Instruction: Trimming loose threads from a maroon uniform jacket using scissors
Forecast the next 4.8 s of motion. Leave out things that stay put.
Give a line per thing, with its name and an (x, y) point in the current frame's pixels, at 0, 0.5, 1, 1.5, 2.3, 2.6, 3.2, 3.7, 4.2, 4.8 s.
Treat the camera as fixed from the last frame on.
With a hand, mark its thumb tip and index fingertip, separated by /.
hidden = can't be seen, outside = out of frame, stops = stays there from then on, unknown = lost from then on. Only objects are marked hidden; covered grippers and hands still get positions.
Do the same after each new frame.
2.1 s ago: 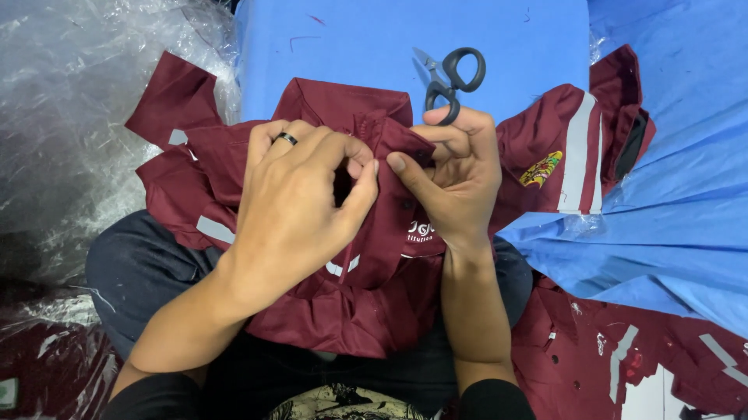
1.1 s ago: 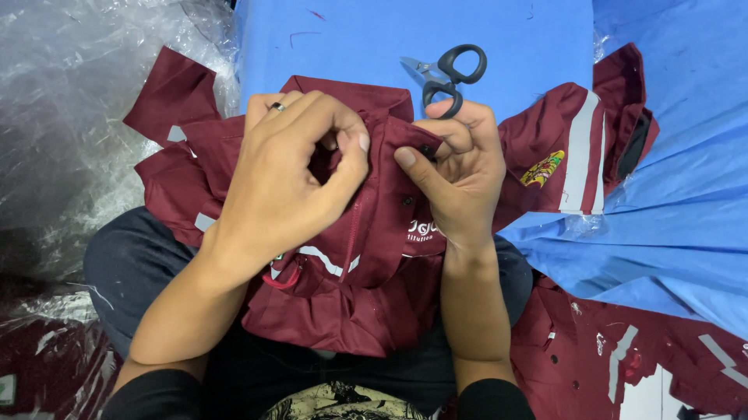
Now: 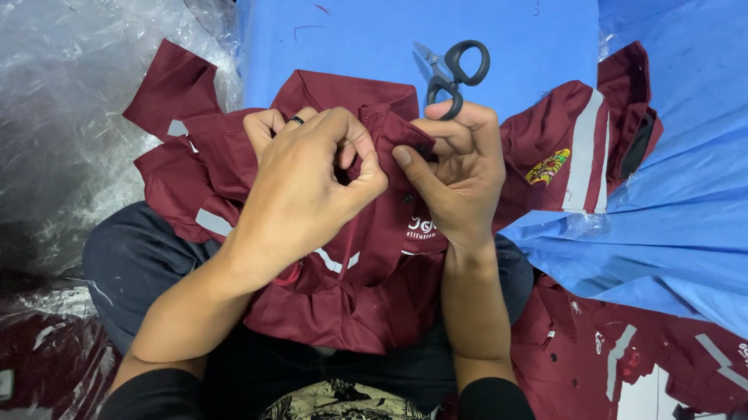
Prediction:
black-handled scissors: (448, 73) (448, 74) (441, 78) (424, 99) (453, 80) (450, 81) (437, 87) stops
maroon uniform jacket: (383, 216) (382, 209) (380, 209) (378, 200) (391, 191) (392, 193) (385, 200) (379, 200) (370, 203) (373, 205)
left hand: (368, 163)/(358, 171) (339, 148)/(335, 154) (378, 133)/(351, 131) (334, 99)/(300, 104) (337, 129)/(358, 127) (374, 178)/(353, 169) (363, 158)/(341, 175) (338, 108)/(330, 129) (186, 15)/outside (366, 143)/(342, 150)
right hand: (401, 151)/(436, 118) (404, 149)/(441, 115) (403, 160)/(435, 117) (394, 160)/(426, 139) (408, 134)/(441, 113) (404, 138)/(435, 117) (393, 147)/(426, 126) (391, 154)/(422, 128) stops

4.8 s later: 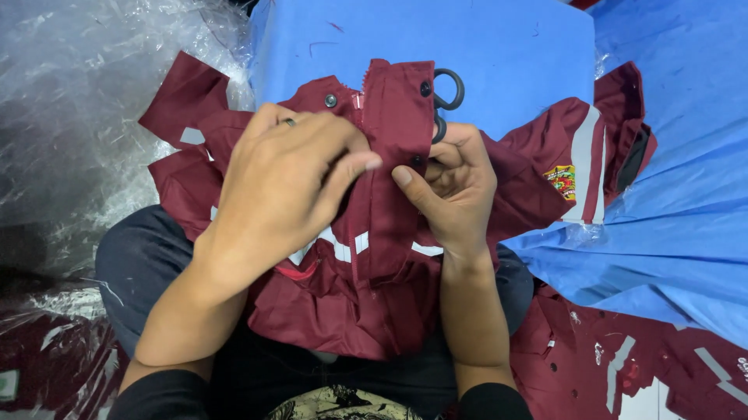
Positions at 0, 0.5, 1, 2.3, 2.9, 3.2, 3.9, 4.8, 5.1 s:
black-handled scissors: (441, 105) (459, 94) (460, 93) (440, 97) (508, 123) (445, 222) (360, 222) stops
maroon uniform jacket: (383, 212) (389, 210) (390, 196) (381, 212) (379, 212) (377, 193) (381, 201) stops
left hand: (379, 155)/(356, 161) (367, 131)/(356, 142) (420, 213)/(350, 172) (360, 165)/(361, 157) (360, 159)/(343, 170) (359, 152)/(348, 161) (351, 143)/(339, 153) stops
right hand: (399, 170)/(427, 139) (411, 144)/(447, 130) (411, 152)/(444, 125) (403, 152)/(429, 132) (516, 154)/(469, 156) (424, 279)/(390, 276) (366, 244)/(339, 265) (352, 240)/(340, 258) (356, 243)/(341, 261)

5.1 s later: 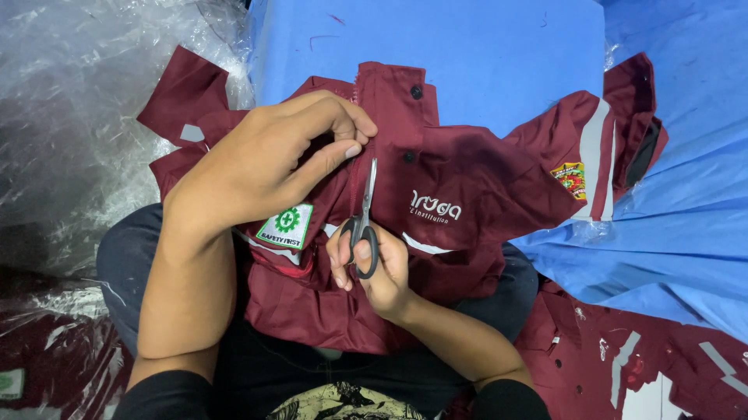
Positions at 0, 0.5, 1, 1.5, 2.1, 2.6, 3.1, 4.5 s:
black-handled scissors: (365, 220) (366, 213) (364, 212) (364, 212) (365, 209) (361, 215) (491, 219) (485, 75)
maroon uniform jacket: (386, 201) (387, 200) (385, 201) (386, 201) (385, 201) (381, 202) (381, 202) (398, 189)
left hand: (350, 143)/(344, 153) (352, 143)/(342, 152) (352, 145)/(339, 154) (351, 143)/(338, 155) (351, 142)/(338, 154) (312, 71)/(314, 77) (291, 76)/(312, 77) (344, 92)/(326, 116)
right hand: (359, 244)/(344, 261) (360, 234)/(346, 252) (359, 232)/(344, 252) (357, 235)/(343, 253) (359, 230)/(347, 248) (353, 235)/(341, 256) (453, 248)/(423, 213) (434, 122)/(493, 122)

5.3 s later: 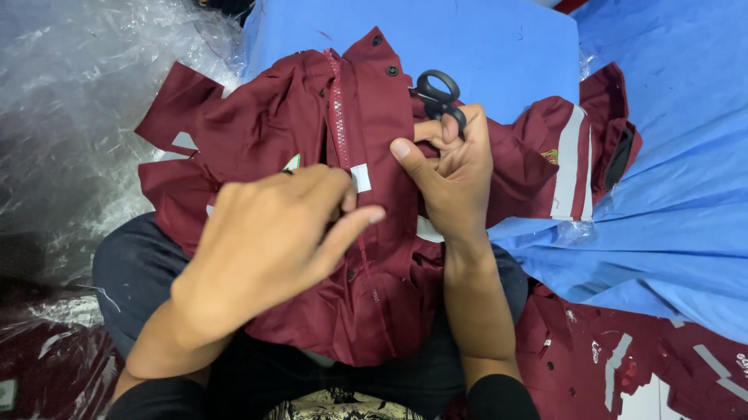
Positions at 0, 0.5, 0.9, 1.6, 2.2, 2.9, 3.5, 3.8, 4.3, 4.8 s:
maroon uniform jacket: (388, 192) (386, 194) (377, 194) (382, 197) (375, 197) stops
left hand: (375, 212)/(332, 214) (369, 200)/(342, 210) (346, 158)/(331, 174) (358, 185)/(339, 200) (324, 162)/(336, 177) (360, 196)/(343, 203) (314, 146)/(307, 152) (281, 113)/(274, 126) (181, 49)/(194, 32) (310, 154)/(337, 172)
right hand: (399, 142)/(446, 139) (396, 145)/(447, 144) (395, 146)/(444, 145) (395, 149)/(444, 147) (394, 150)/(442, 148) (393, 156)/(440, 152) stops

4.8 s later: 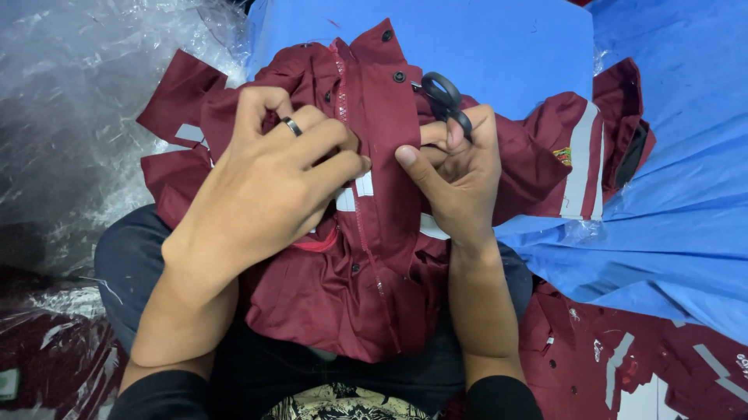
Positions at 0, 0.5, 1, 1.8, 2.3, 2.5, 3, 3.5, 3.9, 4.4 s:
black-handled scissors: (442, 99) (441, 99) (431, 101) (452, 96) (443, 117) (429, 125) (437, 119) (440, 117) (441, 113) (444, 112)
left hand: (320, 147)/(348, 166) (290, 116)/(311, 134) (347, 138)/(325, 146) (378, 147)/(340, 136) (372, 164)/(365, 150) (365, 153)/(343, 170) (360, 164)/(348, 168) (326, 234)/(329, 230) (361, 221)/(382, 153) (366, 192)/(341, 205)
right hand: (404, 151)/(454, 147) (405, 149)/(453, 147) (393, 152)/(438, 145) (403, 142)/(460, 140) (394, 153)/(448, 158) (385, 159)/(436, 166) (389, 156)/(443, 159) (393, 153)/(446, 160) (393, 150)/(449, 157) (397, 151)/(453, 155)

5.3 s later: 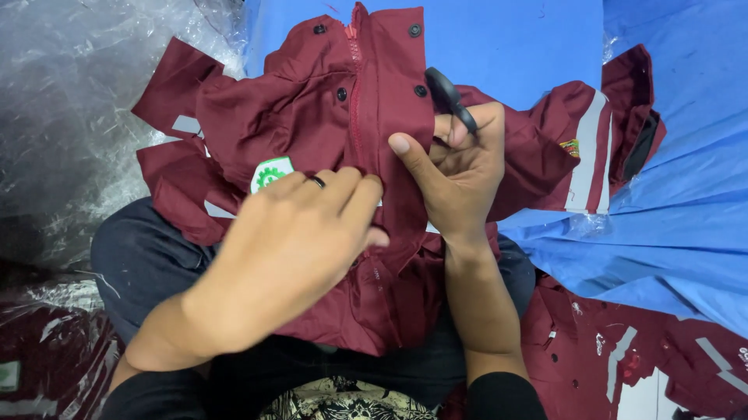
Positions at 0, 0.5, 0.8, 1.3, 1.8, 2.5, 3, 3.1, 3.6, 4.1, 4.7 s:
black-handled scissors: (449, 100) (448, 98) (449, 98) (449, 100) (441, 107) (430, 115) (433, 109) (433, 109) (430, 115) (434, 110) (438, 108)
maroon uniform jacket: (395, 196) (392, 193) (395, 194) (393, 192) (386, 195) stops
left hand: (381, 238)/(351, 214) (335, 299)/(329, 301) (328, 209)/(349, 203) (359, 255)/(345, 263) (350, 149)/(353, 166) (289, 64)/(297, 70) (356, 153)/(357, 145) (358, 150)/(359, 144) (353, 134)/(342, 140) (206, 35)/(208, 37) (270, 48)/(273, 60)
right hand: (399, 139)/(458, 145) (400, 137)/(459, 142) (399, 137)/(456, 143) (399, 141)/(456, 145) (393, 149)/(452, 151) (388, 158)/(442, 155) (389, 152)/(446, 154) (388, 153)/(445, 154) (388, 159)/(444, 158) (391, 154)/(447, 155) (394, 152)/(449, 155)

